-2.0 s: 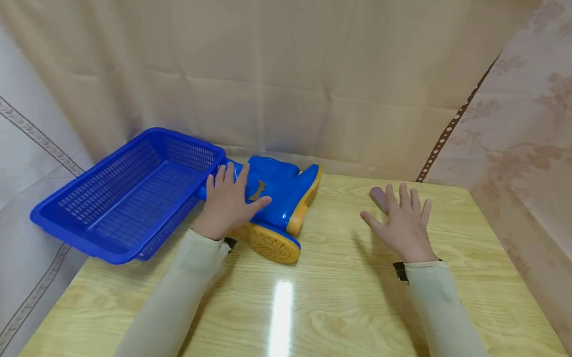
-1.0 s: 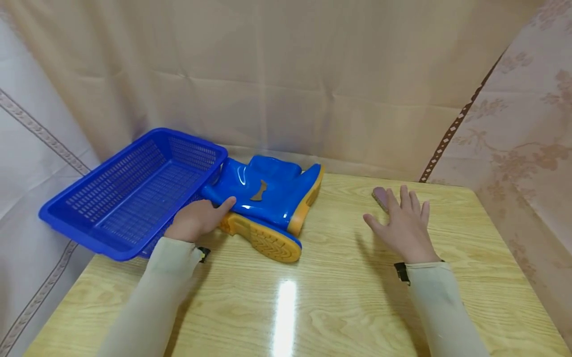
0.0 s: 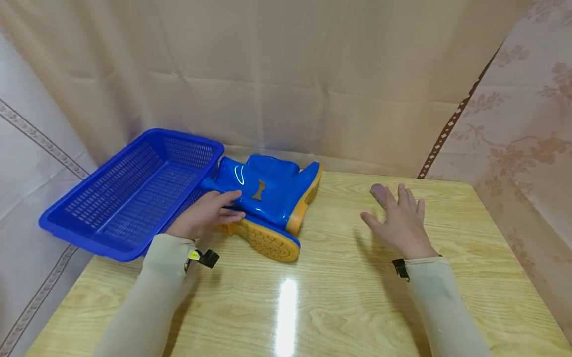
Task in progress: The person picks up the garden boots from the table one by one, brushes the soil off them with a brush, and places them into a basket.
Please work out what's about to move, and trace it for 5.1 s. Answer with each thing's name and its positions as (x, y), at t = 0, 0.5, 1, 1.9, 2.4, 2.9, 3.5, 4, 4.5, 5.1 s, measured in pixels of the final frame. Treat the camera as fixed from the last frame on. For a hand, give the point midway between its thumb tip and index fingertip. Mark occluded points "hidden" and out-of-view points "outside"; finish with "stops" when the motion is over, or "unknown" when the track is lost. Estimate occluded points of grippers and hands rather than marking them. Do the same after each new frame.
blue rubber boot with yellow sole: (273, 195) (273, 195) (276, 191) (280, 190) (280, 186) (284, 183) (306, 183) (309, 187) (296, 179) (297, 175)
brown clump of soil: (259, 189) (260, 188) (262, 182) (267, 182) (274, 178) (279, 177) (306, 184) (310, 190) (295, 181) (299, 178)
left hand: (239, 194) (238, 185) (239, 189) (245, 188) (251, 178) (257, 179) (282, 180) (283, 187) (262, 181) (275, 185)
right hand: (374, 199) (369, 202) (368, 201) (364, 203) (364, 203) (365, 204) (368, 203) (378, 209) (386, 210) (394, 226)

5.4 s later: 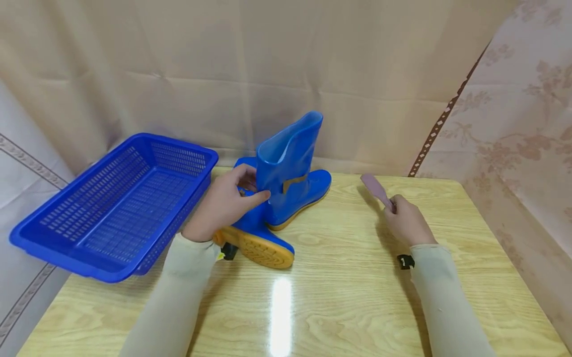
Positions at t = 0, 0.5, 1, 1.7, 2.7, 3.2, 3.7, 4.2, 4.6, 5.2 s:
mauve cleaning brush: (378, 191) (348, 167) (337, 180) (323, 184) (314, 192) (302, 196) (313, 194) stops
brown clump of soil: (294, 181) (291, 181) (293, 180) (293, 183) (284, 184) (300, 178) hidden hidden hidden (304, 175)
right hand: (385, 206) (361, 184) (345, 196) (335, 189) (327, 198) (319, 202) (325, 200) stops

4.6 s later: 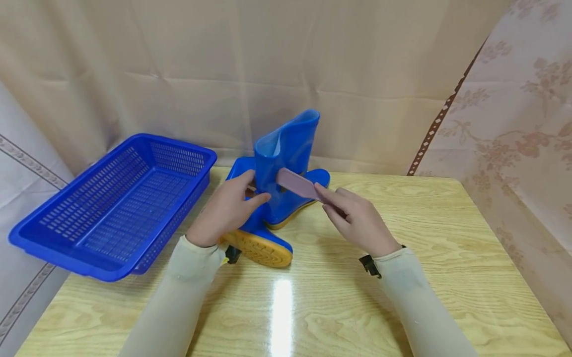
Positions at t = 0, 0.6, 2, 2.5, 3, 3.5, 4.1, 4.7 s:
mauve cleaning brush: (305, 187) (309, 189) (306, 188) (310, 190) (306, 189) (316, 189) (314, 188) (320, 191)
right hand: (320, 197) (324, 197) (320, 197) (325, 197) (322, 198) (328, 196) (328, 195) (333, 197)

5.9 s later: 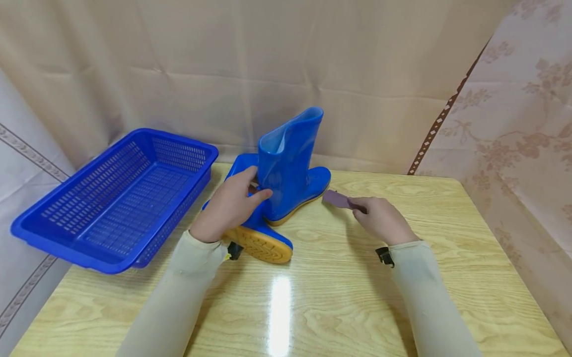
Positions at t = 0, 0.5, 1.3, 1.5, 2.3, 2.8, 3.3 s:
blue rubber boot with yellow sole: (290, 171) (290, 170) (290, 170) (290, 170) (289, 171) (330, 178) (324, 179)
mauve cleaning brush: (343, 202) (350, 199) (348, 191) (355, 179) (364, 168) (373, 164) (373, 163)
left hand: (270, 186) (271, 186) (270, 186) (270, 186) (269, 193) (321, 208) (314, 159)
right hand: (352, 204) (357, 202) (361, 207) (363, 191) (371, 187) (378, 184) (379, 184)

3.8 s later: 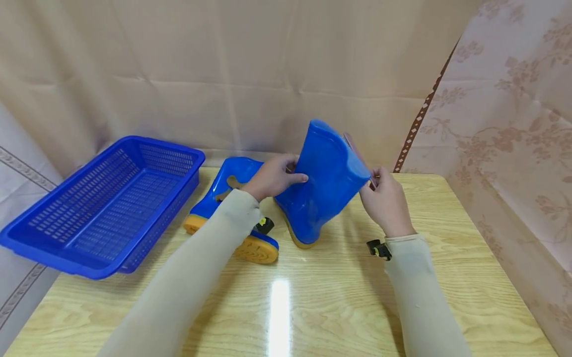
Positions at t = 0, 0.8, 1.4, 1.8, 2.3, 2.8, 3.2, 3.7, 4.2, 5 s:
blue rubber boot with yellow sole: (317, 186) (299, 173) (296, 171) (296, 167) (293, 165) (291, 176) stops
mauve cleaning brush: (358, 157) (339, 161) (312, 177) (315, 177) (317, 177) (318, 183) (313, 179) (318, 185) (311, 187) (332, 173)
left hand: (308, 173) (290, 169) (283, 167) (282, 164) (279, 158) (280, 164) (281, 166) (275, 164) (280, 169) (273, 164)
right hand: (365, 176) (358, 178) (327, 185) (328, 189) (333, 191) (334, 198) (329, 194) (332, 199) (327, 199) (345, 196)

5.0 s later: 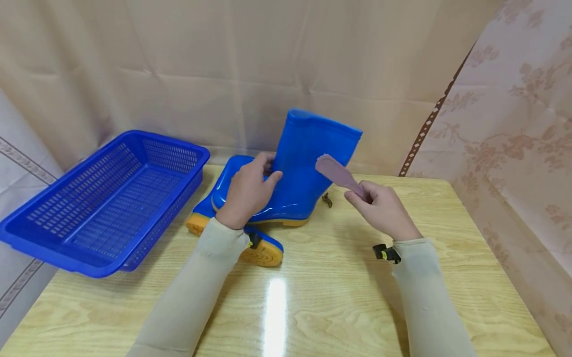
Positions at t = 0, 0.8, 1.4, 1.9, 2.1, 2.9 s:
blue rubber boot with yellow sole: (298, 177) (301, 175) (298, 175) (298, 175) (298, 175) (294, 164)
mauve cleaning brush: (341, 176) (392, 148) (371, 156) (373, 152) (373, 152) (394, 143)
right hand: (353, 199) (377, 174) (368, 183) (373, 177) (374, 177) (387, 166)

